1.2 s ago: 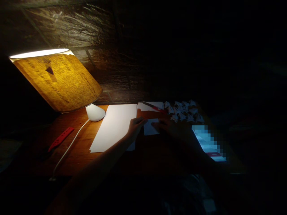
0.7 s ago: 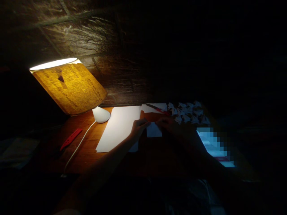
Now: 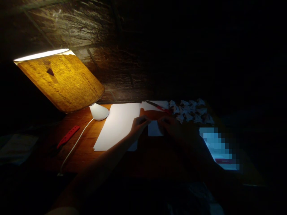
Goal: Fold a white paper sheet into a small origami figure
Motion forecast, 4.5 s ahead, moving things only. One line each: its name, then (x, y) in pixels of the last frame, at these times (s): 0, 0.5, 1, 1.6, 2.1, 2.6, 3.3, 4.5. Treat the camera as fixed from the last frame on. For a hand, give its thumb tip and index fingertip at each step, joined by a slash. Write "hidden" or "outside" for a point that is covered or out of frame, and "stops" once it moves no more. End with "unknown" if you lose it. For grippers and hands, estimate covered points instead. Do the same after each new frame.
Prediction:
left hand: (152, 120)/(149, 123) (154, 125)/(152, 127) (155, 125)/(153, 127) (153, 123)/(149, 126) (151, 120)/(146, 123) (150, 119)/(145, 122) (150, 121)/(150, 115) (150, 120)/(150, 119)

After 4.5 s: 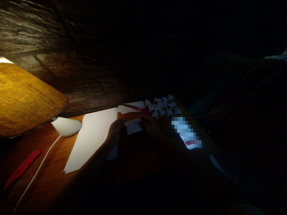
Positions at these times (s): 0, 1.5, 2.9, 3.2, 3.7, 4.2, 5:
small white paper sheet: (134, 126) (135, 124) (132, 131) (131, 134) (132, 132) (132, 129) (132, 126)
left hand: (126, 122)/(127, 121) (127, 124)/(128, 123) (129, 124)/(127, 122) (132, 126)/(129, 129) (129, 125)/(125, 130) (125, 123)/(122, 126) (127, 125)/(125, 123)
right hand: (137, 122)/(136, 120) (136, 121)/(138, 122) (134, 125)/(135, 123) (133, 127)/(134, 127) (135, 122)/(136, 124) (136, 121)/(138, 122) (134, 121)/(134, 117)

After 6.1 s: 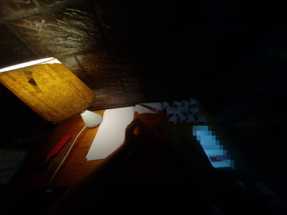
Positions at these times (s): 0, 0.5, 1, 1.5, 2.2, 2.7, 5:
left hand: (147, 127)/(144, 130) (145, 127)/(144, 129) (144, 125)/(141, 127) (141, 124)/(139, 126) (141, 122)/(139, 124) (144, 123)/(142, 126) (146, 126)/(147, 124)
right hand: (151, 127)/(151, 130) (154, 125)/(152, 127) (154, 125)/(154, 126) (152, 124)/(152, 120) (151, 125)/(151, 121) (148, 128)/(148, 123) (150, 126)/(150, 121)

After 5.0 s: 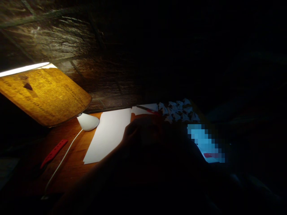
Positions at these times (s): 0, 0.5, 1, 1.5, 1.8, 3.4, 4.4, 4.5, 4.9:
small white paper sheet: (149, 134) (148, 138) (149, 133) (150, 136) (148, 136) (146, 143) stops
left hand: (143, 126)/(143, 124) (141, 125)/(141, 125) (142, 126)/(142, 131) (144, 129)/(145, 131) (142, 125)/(143, 132) (149, 133)/(144, 137) stops
right hand: (146, 126)/(147, 122) (146, 129)/(147, 129) (149, 125)/(152, 123) (150, 125)/(152, 125) (146, 128)/(146, 122) unknown

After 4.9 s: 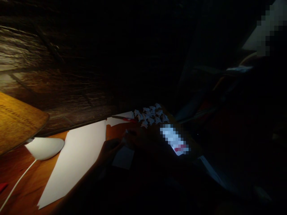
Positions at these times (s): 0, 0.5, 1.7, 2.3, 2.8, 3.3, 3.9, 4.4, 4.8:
small white paper sheet: (124, 154) (124, 154) (121, 157) (121, 159) (120, 161) (120, 160) (120, 160) (117, 148) (119, 148)
left hand: (125, 143)/(120, 150) (125, 143)/(120, 149) (125, 144)/(118, 151) (126, 144)/(118, 153) (126, 146)/(117, 155) (126, 145)/(117, 154) (126, 145)/(116, 154) (115, 137)/(110, 148) (116, 137)/(112, 148)

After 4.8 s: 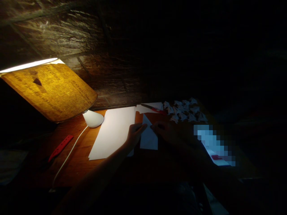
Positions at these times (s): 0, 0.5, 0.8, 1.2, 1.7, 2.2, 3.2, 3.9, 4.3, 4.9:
small white paper sheet: (148, 135) (147, 133) (146, 132) (147, 133) (148, 135) (147, 134) (149, 138) (150, 143) stops
right hand: (151, 126)/(153, 130) (151, 125)/(155, 131) (155, 120)/(156, 129) (151, 124)/(155, 131) (149, 127)/(155, 132) (149, 127)/(156, 132) (149, 130)/(154, 133) (147, 135)/(153, 136) (150, 130)/(154, 134) (150, 130)/(153, 134)

